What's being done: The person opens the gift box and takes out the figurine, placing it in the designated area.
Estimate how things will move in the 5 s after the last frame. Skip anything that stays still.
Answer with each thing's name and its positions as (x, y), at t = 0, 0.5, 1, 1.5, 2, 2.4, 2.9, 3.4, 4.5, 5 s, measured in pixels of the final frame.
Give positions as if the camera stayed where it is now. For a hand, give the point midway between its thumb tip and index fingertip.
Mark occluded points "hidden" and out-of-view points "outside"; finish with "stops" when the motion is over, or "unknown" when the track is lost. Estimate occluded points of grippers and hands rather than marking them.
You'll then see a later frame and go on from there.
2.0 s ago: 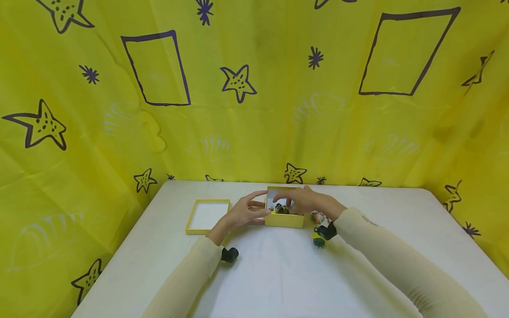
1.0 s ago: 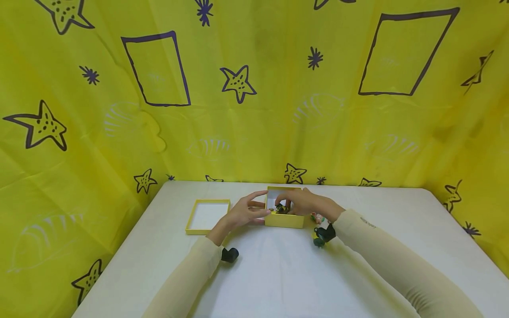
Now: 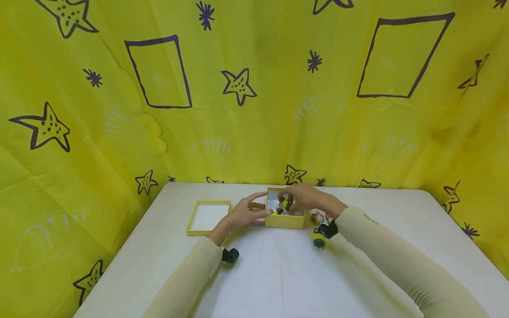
yellow minion figurine with dark overalls: (285, 203) (287, 199) (287, 198) (288, 198) (298, 200) (314, 206) (332, 217) (337, 227) (334, 237) (334, 237)
right hand: (287, 206) (289, 202) (288, 201) (290, 200) (300, 201) (319, 210) (335, 221) (340, 230) (338, 240) (337, 239)

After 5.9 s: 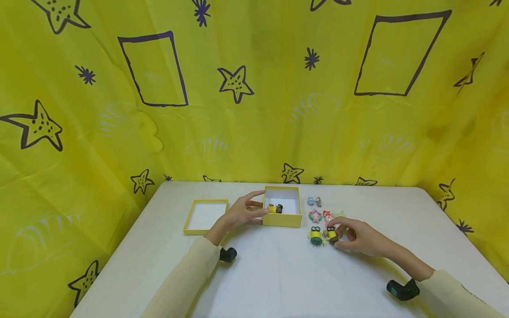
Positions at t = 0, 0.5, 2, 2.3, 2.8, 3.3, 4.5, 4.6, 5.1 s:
right hand: (335, 237) (335, 237) (317, 206) (308, 200) (296, 198) (286, 200) (276, 210) stops

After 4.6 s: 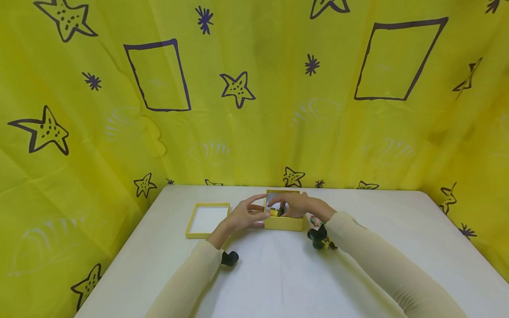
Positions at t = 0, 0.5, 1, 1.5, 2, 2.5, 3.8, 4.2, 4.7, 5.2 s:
orange-yellow minion figurine: (277, 212) (277, 213) (277, 213) (277, 212) (279, 208) (282, 198) (292, 197) (302, 201) (323, 207) (348, 220)
right hand: (277, 214) (278, 215) (278, 215) (279, 214) (281, 208) (284, 201) (293, 199) (304, 203) (326, 210) (352, 223)

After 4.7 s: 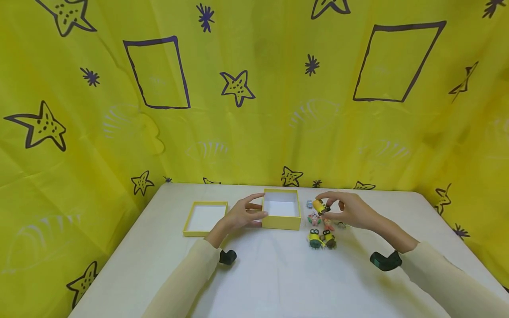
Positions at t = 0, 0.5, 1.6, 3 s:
orange-yellow minion figurine: (321, 207) (345, 219) (346, 237) (344, 237)
right hand: (324, 210) (349, 222) (349, 240) (346, 238)

